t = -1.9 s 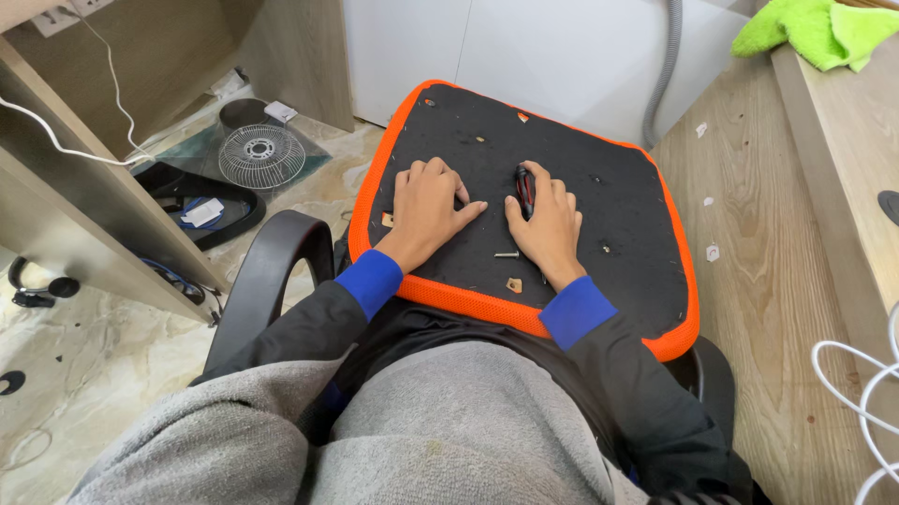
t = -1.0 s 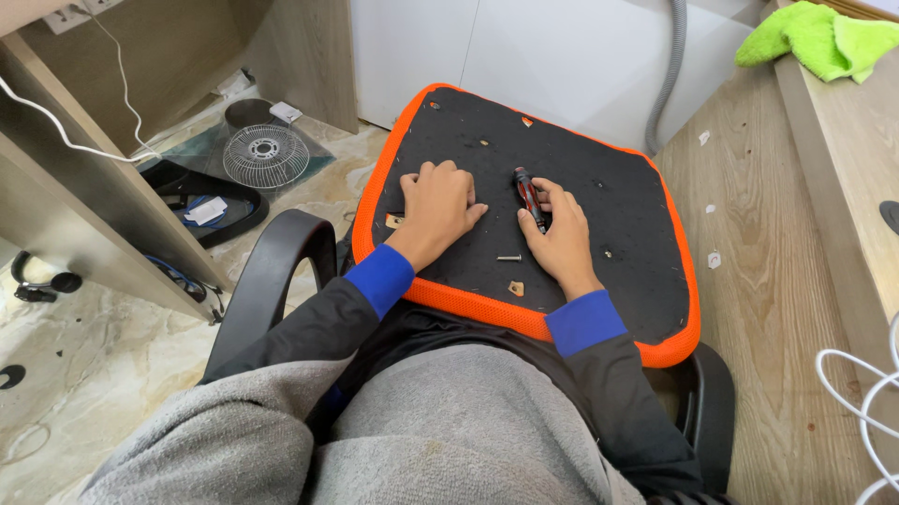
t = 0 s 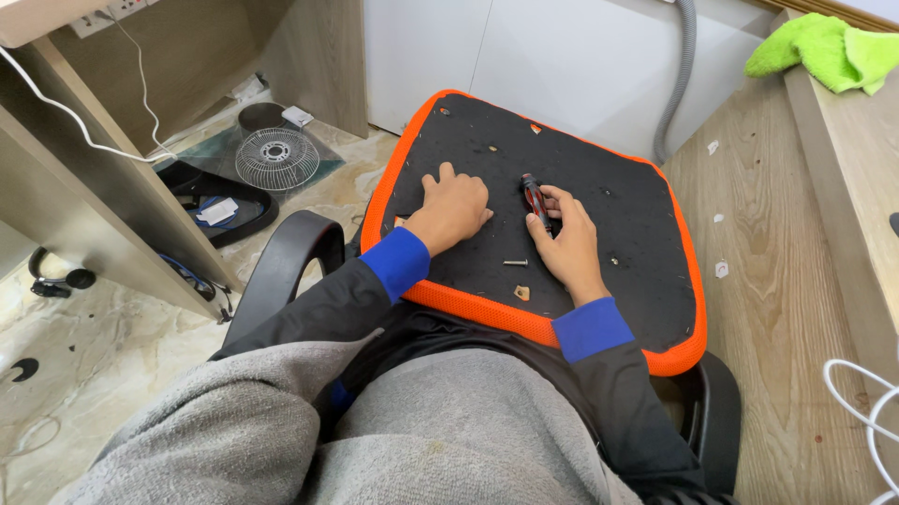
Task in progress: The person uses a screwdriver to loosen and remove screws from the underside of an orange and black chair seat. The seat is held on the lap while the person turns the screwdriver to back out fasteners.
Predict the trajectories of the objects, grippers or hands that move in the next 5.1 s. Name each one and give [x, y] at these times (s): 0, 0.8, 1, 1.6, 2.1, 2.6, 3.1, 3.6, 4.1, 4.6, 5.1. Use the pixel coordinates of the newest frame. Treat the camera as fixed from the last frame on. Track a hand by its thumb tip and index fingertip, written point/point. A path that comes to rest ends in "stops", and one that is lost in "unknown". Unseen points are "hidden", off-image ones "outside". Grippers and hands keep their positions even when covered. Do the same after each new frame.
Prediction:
red and black screwdriver: [539, 213] [538, 212] [539, 212] [539, 211] [540, 211] [539, 212] [540, 211] [541, 210] [543, 209] [543, 208] [579, 203]
silver screw: hidden hidden hidden hidden hidden [483, 212] [492, 232] [503, 253] stops
left hand: [487, 217]/[470, 202] [479, 217]/[472, 203] [482, 221]/[468, 205] [491, 219]/[477, 198] [480, 215]/[475, 202] [482, 223]/[482, 205] [489, 207]/[485, 200] [490, 222]/[496, 219] [528, 262]/[513, 214] [524, 267]/[519, 222] [524, 265]/[521, 226]
right hand: [531, 218]/[544, 189] [532, 218]/[544, 190] [532, 218]/[544, 190] [532, 218]/[544, 190] [533, 218]/[545, 190] [532, 217]/[545, 189] [533, 217]/[547, 189] [534, 217]/[547, 189] [531, 217]/[550, 200] [535, 216]/[552, 202] [575, 199]/[570, 193]

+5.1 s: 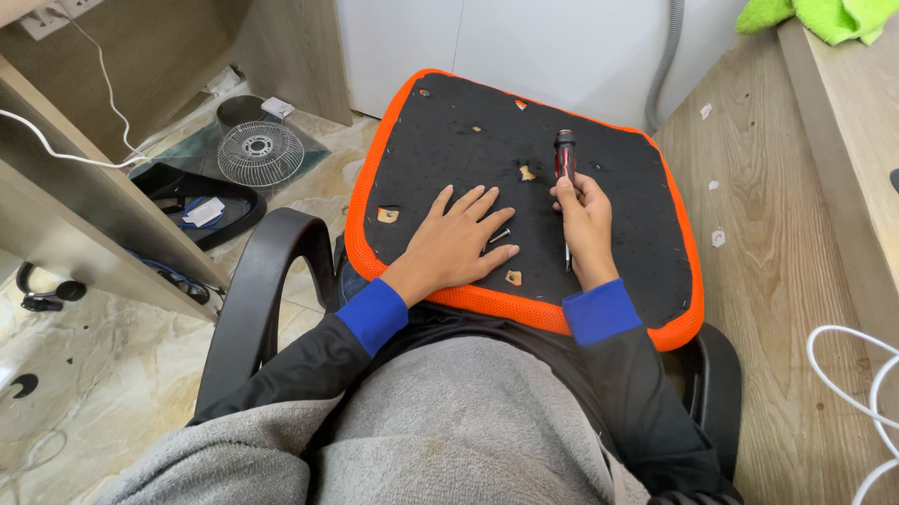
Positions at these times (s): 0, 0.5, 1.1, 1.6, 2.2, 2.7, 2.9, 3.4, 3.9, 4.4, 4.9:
red and black screwdriver: [566, 182] [623, 183] [691, 186] [688, 187] [684, 186] [684, 185] [686, 184] [683, 185] [684, 192] [680, 206] [681, 213]
left hand: [512, 251]/[507, 210] [527, 289]/[519, 221] [518, 276]/[519, 225] [521, 273]/[519, 226] [503, 235]/[506, 199] [566, 270]/[571, 237] [580, 270]/[592, 245] [588, 274]/[610, 253] [600, 272]/[611, 244] [612, 275]/[608, 244] [500, 214]/[499, 185]
right hand: [562, 179]/[556, 173] [637, 179]/[623, 175] [680, 182]/[696, 173] [678, 180]/[690, 172] [685, 194]/[780, 150] [673, 184]/[743, 142] [676, 181]/[742, 138] [672, 183]/[739, 143] [736, 175]/[731, 152] [748, 205]/[715, 180] [764, 213]/[714, 189]

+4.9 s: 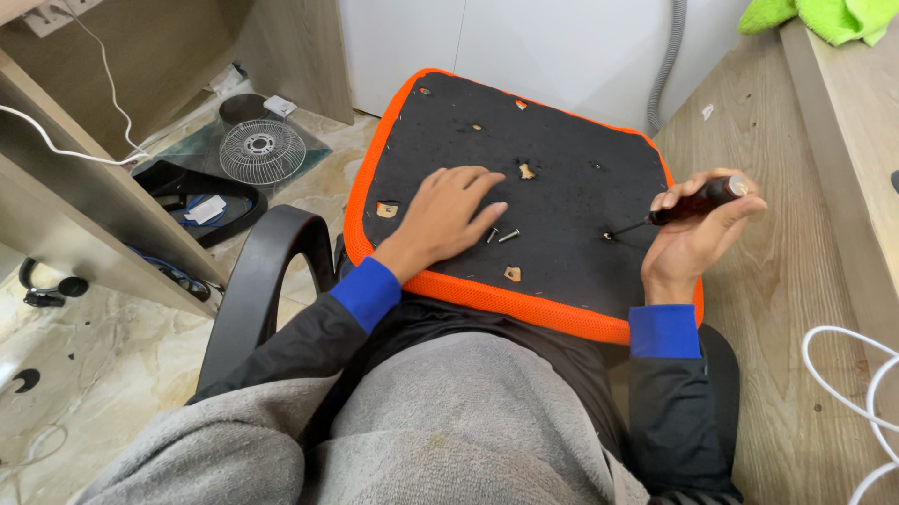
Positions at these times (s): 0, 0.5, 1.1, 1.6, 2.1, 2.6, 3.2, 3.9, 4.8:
left hand: [499, 210]/[497, 181] [487, 213]/[477, 180] stops
right hand: [763, 209]/[713, 185] [774, 208]/[711, 188] [755, 200]/[710, 188] [778, 211]/[709, 186] [775, 213]/[716, 191] [751, 202]/[710, 187] [762, 202]/[709, 181] [761, 198]/[694, 181] [736, 197]/[704, 186]

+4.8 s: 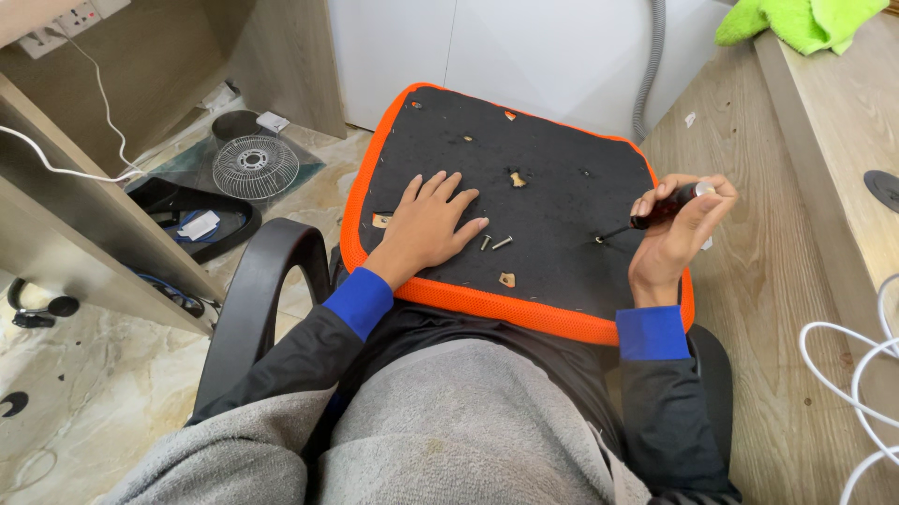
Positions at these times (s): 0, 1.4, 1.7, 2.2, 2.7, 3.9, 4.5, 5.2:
left hand: [482, 223]/[472, 192] [480, 226]/[472, 195] [481, 225]/[471, 195] [484, 225]/[475, 194] [483, 225]/[475, 194] [508, 242]/[502, 200] [556, 276]/[550, 227] [555, 272]/[550, 229]
right hand: [720, 201]/[690, 191] [749, 211]/[701, 184] [744, 195]/[674, 188] [729, 202]/[691, 191] [746, 204]/[689, 189] [750, 207]/[692, 187] [735, 203]/[691, 191] [740, 200]/[695, 190]

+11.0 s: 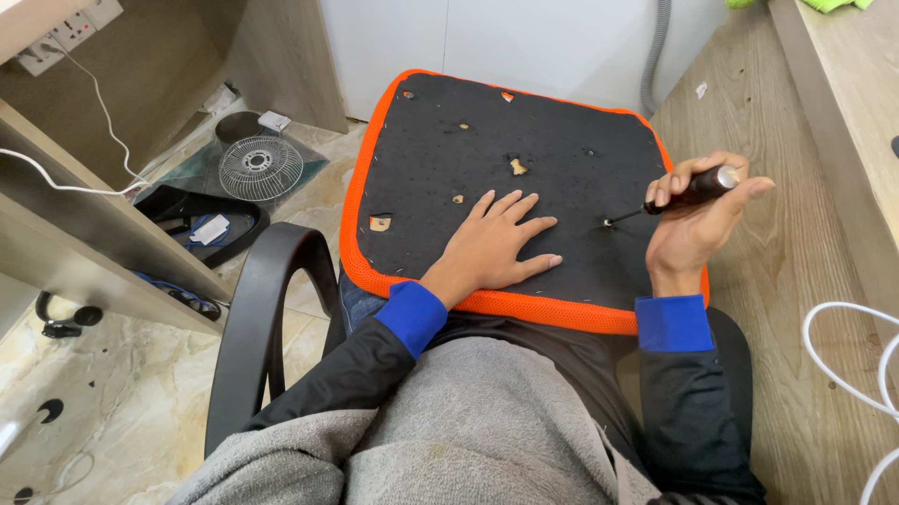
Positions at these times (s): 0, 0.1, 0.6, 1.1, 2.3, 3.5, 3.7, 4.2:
red and black screwdriver: [676, 196] [676, 193] [669, 197] [669, 200] [669, 197] [682, 178] [678, 178] [673, 180]
right hand: [770, 190]/[702, 176] [761, 194]/[706, 172] [764, 186]/[690, 182] [767, 188]/[699, 175] [703, 181]/[707, 165] [693, 158]/[738, 118] [703, 163]/[733, 120] [694, 162]/[729, 119]

